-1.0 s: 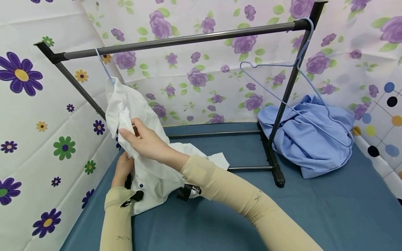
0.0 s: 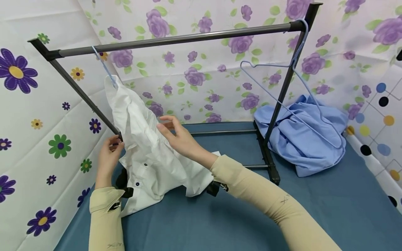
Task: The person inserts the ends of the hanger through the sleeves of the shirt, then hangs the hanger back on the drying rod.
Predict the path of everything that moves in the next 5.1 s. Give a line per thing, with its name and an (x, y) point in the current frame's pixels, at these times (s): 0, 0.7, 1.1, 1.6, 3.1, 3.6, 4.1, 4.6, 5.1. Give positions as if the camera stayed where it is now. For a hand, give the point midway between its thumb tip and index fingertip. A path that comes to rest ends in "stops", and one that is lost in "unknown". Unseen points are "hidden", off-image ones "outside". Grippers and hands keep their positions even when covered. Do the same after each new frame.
light blue shirt: (303, 135) (303, 135) (303, 135) (303, 135) (299, 133) (300, 130) (302, 132) (301, 133) (309, 144)
left hand: (121, 138) (106, 87) (175, 101) (222, 118) (284, 140) (297, 144) (294, 150) (295, 155) (296, 163)
right hand: (158, 123) (188, 126) (217, 129) (253, 128) (321, 116) (314, 121) (310, 130) unknown

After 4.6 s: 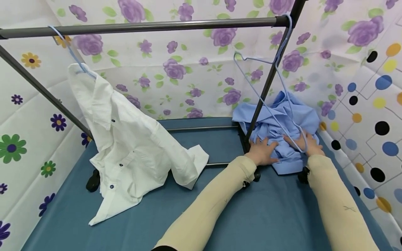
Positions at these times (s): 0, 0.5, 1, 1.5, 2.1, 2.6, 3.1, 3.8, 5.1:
light blue shirt: (281, 130) (288, 141) (292, 153) (293, 154) (290, 149) (290, 147) (290, 147) (290, 146) (290, 150)
left hand: (275, 151) (275, 159) (274, 168) (278, 175) (273, 177) (274, 174) (274, 173) (275, 170) (279, 163)

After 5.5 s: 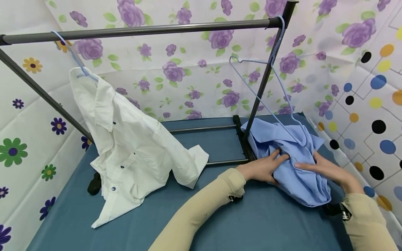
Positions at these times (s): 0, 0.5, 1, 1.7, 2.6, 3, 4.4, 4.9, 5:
light blue shirt: (292, 160) (295, 167) (276, 164) (240, 156) (189, 153) (190, 134) (222, 172) stops
left hand: (280, 169) (279, 168) (259, 162) (222, 153) (172, 148) (171, 129) (208, 138) (205, 144) (205, 145)
right hand: (301, 152) (297, 154) (272, 147) (230, 141) (181, 134) (186, 113) (216, 139) unknown

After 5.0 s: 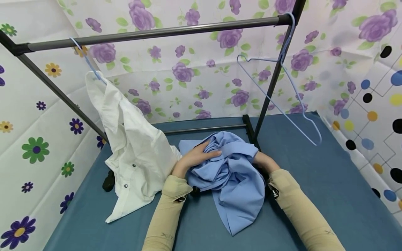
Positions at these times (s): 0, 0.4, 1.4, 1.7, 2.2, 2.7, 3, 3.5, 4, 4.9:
light blue shirt: (231, 174) (229, 172) (229, 178) (230, 175) (220, 168) (205, 162) (201, 153) (214, 138) (220, 161) (221, 172)
left hand: (213, 144) (208, 138) (222, 158) (210, 144) (178, 124) unknown

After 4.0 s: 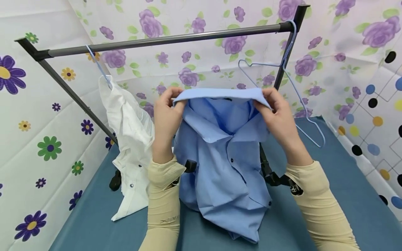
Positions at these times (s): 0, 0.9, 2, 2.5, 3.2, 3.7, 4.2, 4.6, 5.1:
light blue shirt: (223, 162) (224, 173) (222, 173) (222, 173) (222, 177) stops
blue wire hanger: (283, 82) (283, 82) (283, 82) (283, 82) (283, 82) (283, 82) (277, 82) (274, 81) (271, 82)
left hand: (185, 95) (200, 118) (189, 116) (190, 116) (192, 119) (192, 121) (193, 122) (194, 123) (193, 125)
right hand: (251, 99) (249, 109) (247, 110) (252, 104) (296, 73) (295, 84) (284, 101) (282, 110) (285, 112)

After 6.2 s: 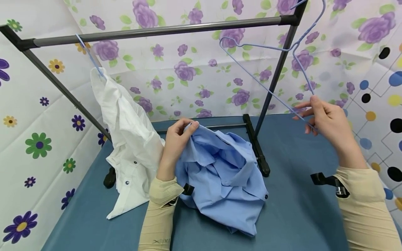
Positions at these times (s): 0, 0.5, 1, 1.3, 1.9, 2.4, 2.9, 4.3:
blue wire hanger: (283, 67) (281, 77) (282, 87) (279, 96) (270, 121) (260, 130) (254, 131) (238, 136)
left hand: (195, 124) (194, 123) (193, 120) (192, 118) (188, 115) (193, 115) (202, 117) (241, 120)
right hand: (299, 105) (301, 113) (309, 121) (313, 128) (310, 141) (307, 143) (297, 143) (272, 154)

